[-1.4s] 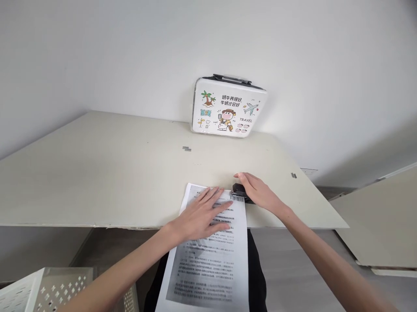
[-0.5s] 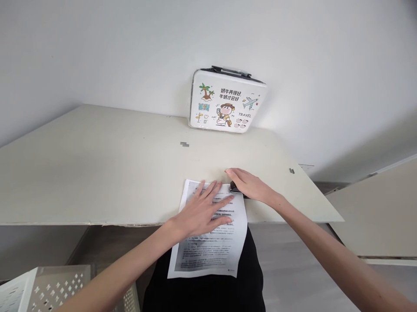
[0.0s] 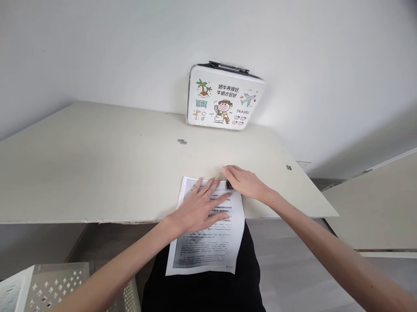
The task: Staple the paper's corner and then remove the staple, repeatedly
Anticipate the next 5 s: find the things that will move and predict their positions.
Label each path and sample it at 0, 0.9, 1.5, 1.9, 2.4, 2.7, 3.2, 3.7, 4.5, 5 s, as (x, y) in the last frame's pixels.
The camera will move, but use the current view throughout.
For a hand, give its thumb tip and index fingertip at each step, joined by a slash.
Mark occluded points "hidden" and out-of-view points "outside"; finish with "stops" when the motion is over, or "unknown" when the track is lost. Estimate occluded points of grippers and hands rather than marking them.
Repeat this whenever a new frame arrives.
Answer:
right hand: (225, 169)/(222, 178) (226, 168)/(224, 178) (226, 169)/(223, 176) (226, 170)/(223, 177) (228, 170)/(223, 175) (227, 171)/(223, 176) (232, 168)/(226, 172) (229, 170)/(224, 176) (225, 175)/(220, 171) (246, 173)/(244, 187)

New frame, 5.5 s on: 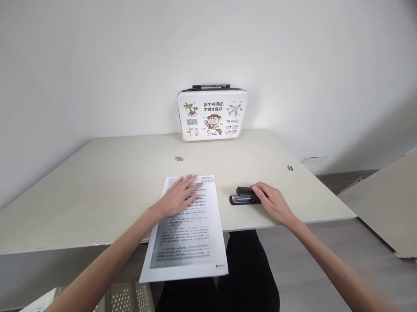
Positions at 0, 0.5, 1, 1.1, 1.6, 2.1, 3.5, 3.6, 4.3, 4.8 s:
printed paper sheets: (187, 223) (188, 218) (219, 193) (227, 185) (256, 170) (258, 174) stops
black stapler with orange button: (246, 196) (253, 193) (260, 182) (262, 181) (260, 180) (260, 181) (202, 204) stops
left hand: (198, 196)/(203, 184) (172, 226)/(180, 205) (209, 207)/(213, 188) (219, 199)/(221, 181) (247, 183)/(249, 169) (240, 209)/(247, 192) (174, 196)/(175, 191) (175, 197)/(176, 192) (165, 194)/(171, 190) (163, 195)/(173, 194)
right hand: (254, 186)/(252, 195) (252, 197)/(251, 191) (259, 186)/(258, 181) (261, 185)/(261, 180) (263, 186)/(258, 177) (262, 187)/(260, 177) (209, 201)/(206, 198) (217, 196)/(210, 196) (220, 197)/(212, 196) (209, 208)/(209, 199)

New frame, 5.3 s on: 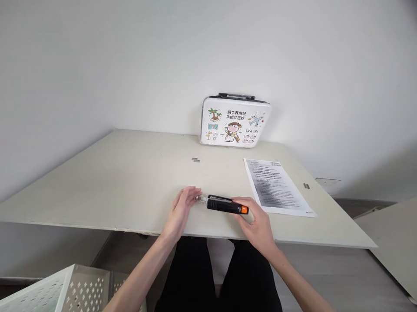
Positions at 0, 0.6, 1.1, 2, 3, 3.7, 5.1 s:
printed paper sheets: (274, 185) (274, 185) (274, 185) (274, 185) (274, 185) (274, 185) (260, 192)
black stapler with orange button: (227, 205) (224, 206) (242, 202) (211, 178) (192, 159) stops
short silver staple strip: hidden hidden hidden (189, 201) (188, 203) hidden (315, 192)
left hand: (188, 187)/(196, 188) (198, 193)/(203, 189) (200, 192)/(201, 187) (197, 195)/(196, 186) (185, 187)/(195, 183) (209, 191)/(211, 193) (209, 196)/(210, 197)
right hand: (236, 210)/(232, 202) (241, 214)/(229, 211) (261, 212)/(251, 202) (214, 183)/(218, 177) (195, 196)/(192, 186) (305, 195)/(305, 193) (278, 212)/(270, 206)

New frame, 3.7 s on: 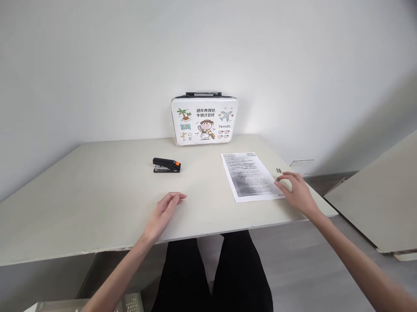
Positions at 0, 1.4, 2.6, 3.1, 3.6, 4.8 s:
printed paper sheets: (250, 175) (236, 188) (162, 215) (159, 209) (158, 209) (161, 206)
left hand: (182, 198)/(184, 199) (182, 202)/(185, 203) (185, 190)/(180, 180) (180, 186)/(177, 177) (180, 186)/(177, 175) (169, 165)/(169, 161)
right hand: (275, 184)/(276, 181) (252, 204)/(246, 200) (236, 194)/(232, 198) stops

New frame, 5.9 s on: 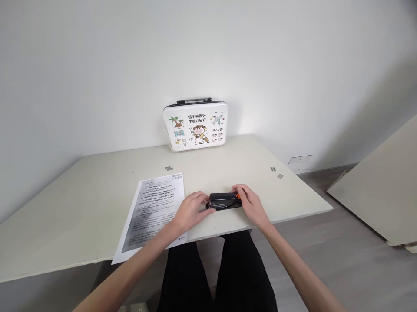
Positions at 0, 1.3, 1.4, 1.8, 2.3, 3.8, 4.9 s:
silver staple strip: (170, 169) (170, 169) (170, 169) (170, 169) (170, 169) (170, 169) (189, 195)
left hand: (215, 209)/(210, 204) (205, 208)/(203, 207) (203, 208)/(201, 207) (202, 209)/(200, 207) (198, 210)/(197, 208) (169, 172)/(170, 172) (190, 195)/(193, 194)
right hand: (239, 187)/(233, 190) (238, 188)/(232, 191) (239, 188)/(232, 191) (238, 187)/(231, 191) (236, 190)/(228, 196) (234, 190)/(230, 200) (234, 190)/(231, 201)

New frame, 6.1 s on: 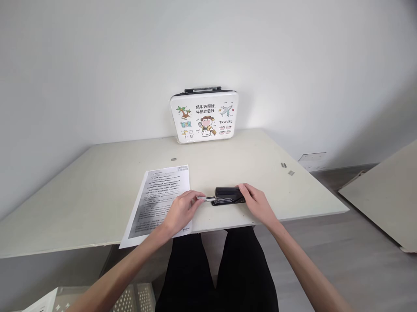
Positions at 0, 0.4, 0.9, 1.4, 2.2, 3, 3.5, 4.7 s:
printed paper sheets: (160, 202) (160, 202) (160, 202) (160, 202) (159, 204) (172, 240) (183, 247) (185, 253)
left hand: (204, 199)/(206, 199) (207, 200)/(207, 199) (200, 202)/(202, 200) (219, 208)/(217, 201) (173, 170)/(172, 168) (180, 186)/(181, 187) (185, 192)/(185, 193) (208, 228)/(215, 210)
right hand: (241, 184)/(237, 195) (241, 185)/(237, 195) (241, 185)/(237, 195) (232, 197)/(231, 192) (231, 198)/(229, 193) (229, 199)/(229, 194) (228, 201)/(229, 196) (215, 176)/(216, 180)

